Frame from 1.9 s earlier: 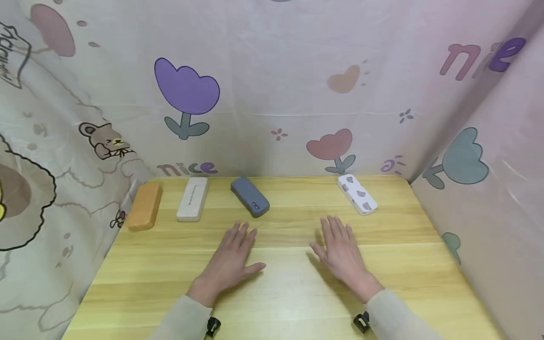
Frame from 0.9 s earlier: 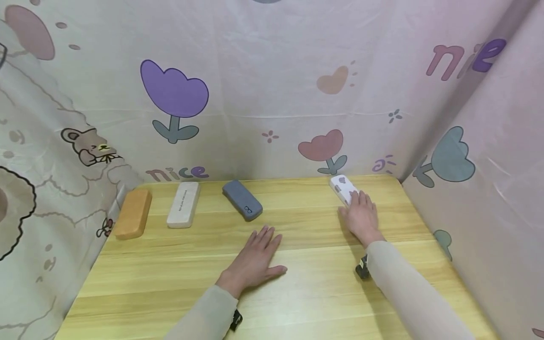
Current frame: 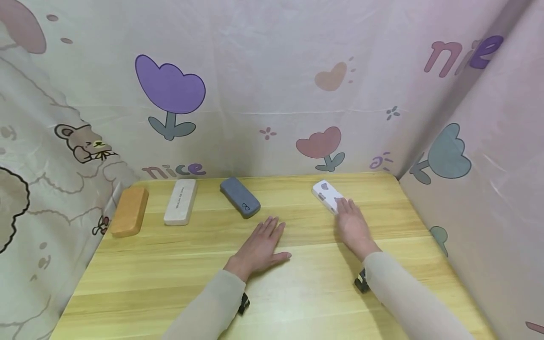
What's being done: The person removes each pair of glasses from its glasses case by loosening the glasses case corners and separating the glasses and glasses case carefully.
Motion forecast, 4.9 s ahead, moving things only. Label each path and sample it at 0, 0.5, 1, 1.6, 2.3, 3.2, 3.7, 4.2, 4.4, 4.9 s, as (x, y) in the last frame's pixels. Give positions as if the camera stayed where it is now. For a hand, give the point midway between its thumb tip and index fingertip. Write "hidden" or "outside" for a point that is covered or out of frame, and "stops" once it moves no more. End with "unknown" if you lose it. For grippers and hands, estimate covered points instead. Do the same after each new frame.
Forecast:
white patterned glasses case: (332, 198) (309, 213) (287, 233) (269, 253) stops
left hand: (282, 240) (280, 234) (274, 237) (249, 255) (239, 264) stops
right hand: (336, 208) (320, 223) (299, 241) (278, 259) (276, 262) (276, 261) stops

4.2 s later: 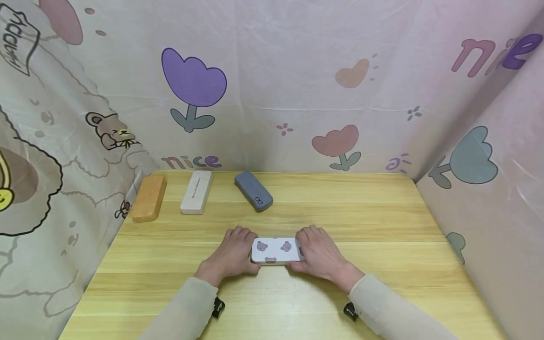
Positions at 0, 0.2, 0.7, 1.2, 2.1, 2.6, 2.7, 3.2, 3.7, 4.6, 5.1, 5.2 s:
black sunglasses: hidden hidden hidden (281, 248) (281, 248) (281, 248) (281, 248) (281, 246) (281, 246) (280, 249) (303, 245) (311, 245)
right hand: (288, 255) (288, 255) (287, 252) (289, 238) (296, 231) (289, 248) (285, 250) (279, 245) (279, 246) (278, 251) (304, 248) (312, 247)

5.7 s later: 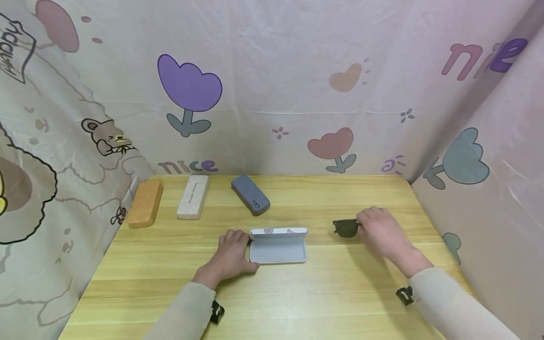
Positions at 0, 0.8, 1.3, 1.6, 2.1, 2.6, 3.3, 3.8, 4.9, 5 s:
black sunglasses: (357, 227) (377, 213) (383, 208) (381, 206) (379, 204) (374, 204) (379, 204) stops
right hand: (357, 228) (378, 213) (387, 209) (384, 206) (383, 206) (374, 199) (318, 212) (296, 226) (294, 238) (294, 236)

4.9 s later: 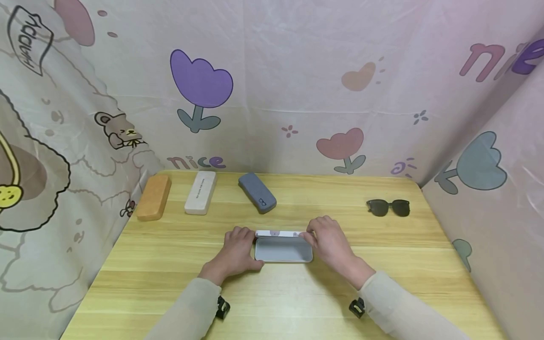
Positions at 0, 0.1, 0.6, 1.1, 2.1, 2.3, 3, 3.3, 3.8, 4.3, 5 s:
left hand: (254, 252) (254, 252) (254, 252) (254, 253) (255, 253) (255, 253) (254, 254) (255, 254) (255, 254) (255, 252) (270, 268)
right hand: (300, 237) (300, 236) (300, 238) (302, 240) (302, 245) (302, 246) (301, 248) (301, 250) (299, 260) (293, 263) (295, 264)

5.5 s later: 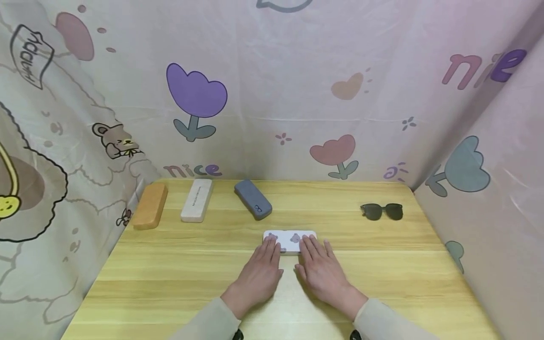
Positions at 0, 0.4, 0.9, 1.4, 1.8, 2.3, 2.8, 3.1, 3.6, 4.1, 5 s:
white patterned glasses case: (290, 242) (297, 237) (308, 225) (318, 208) (320, 199) (323, 196) stops
blue-grey glasses case: (253, 199) (253, 199) (253, 199) (253, 199) (253, 199) (253, 199) (253, 200) (253, 199) (254, 204) (259, 215) (270, 236)
left hand: (275, 261) (281, 255) (282, 249) (273, 244) (267, 237) (249, 217) (239, 203) (241, 204) (242, 208) (245, 224) (256, 251)
right hand: (294, 256) (295, 254) (306, 239) (318, 218) (321, 207) (323, 203) (284, 212) (264, 218) (258, 222) (270, 228) (284, 249)

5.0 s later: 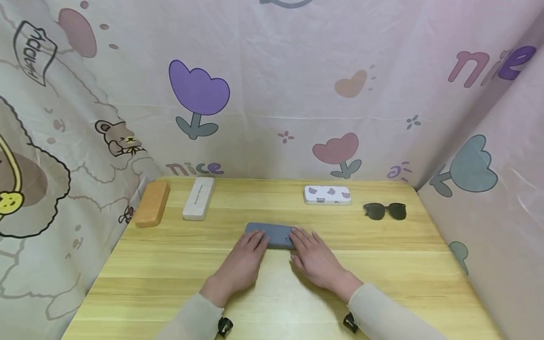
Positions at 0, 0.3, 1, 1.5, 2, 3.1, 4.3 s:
blue-grey glasses case: (272, 235) (273, 242) (273, 253) stops
left hand: (258, 249) (259, 258) (242, 256) stops
right hand: (286, 248) (287, 255) (289, 263) (289, 262) (283, 260) (282, 254) (282, 254)

